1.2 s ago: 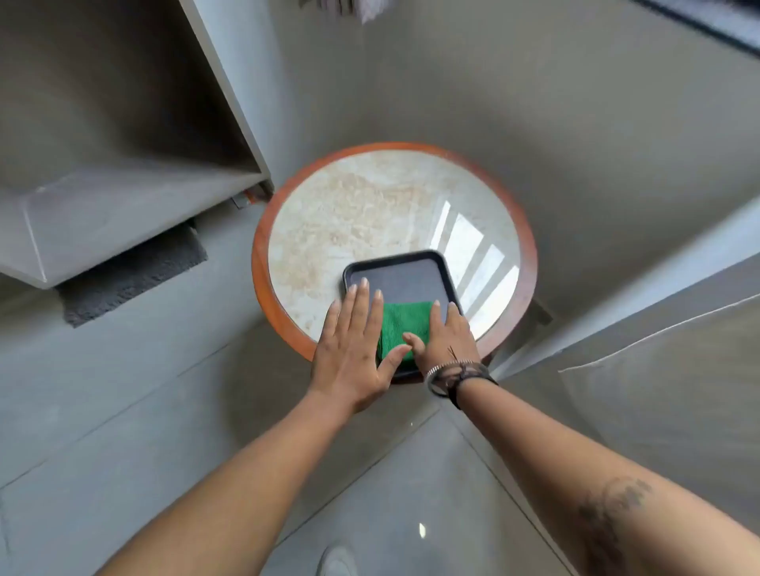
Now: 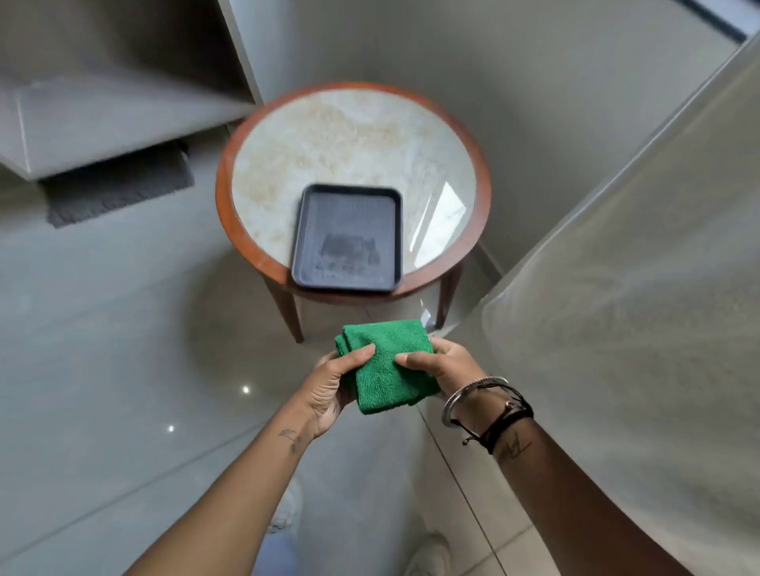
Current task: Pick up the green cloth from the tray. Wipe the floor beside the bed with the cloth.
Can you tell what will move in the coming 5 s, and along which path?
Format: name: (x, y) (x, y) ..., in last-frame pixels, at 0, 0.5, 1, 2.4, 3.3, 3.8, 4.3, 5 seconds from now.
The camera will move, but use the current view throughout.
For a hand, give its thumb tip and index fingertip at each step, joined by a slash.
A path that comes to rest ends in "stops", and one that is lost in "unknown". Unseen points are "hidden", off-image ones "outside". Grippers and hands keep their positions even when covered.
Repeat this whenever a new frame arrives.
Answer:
green cloth: (387, 363) (406, 442) (454, 412) (460, 416) (465, 436) (475, 453) (470, 446) (478, 447)
left hand: (373, 353)/(379, 344) (406, 438)/(404, 436) (462, 417)/(453, 410) (451, 389)/(470, 402) (452, 412)/(480, 410) (466, 431)/(489, 431) (465, 417)/(485, 418) (487, 429)/(483, 434)
right hand: (397, 361)/(399, 350) (445, 451)/(456, 405) (508, 434)/(514, 392) (520, 437)/(511, 396) (516, 434)/(506, 392) stops

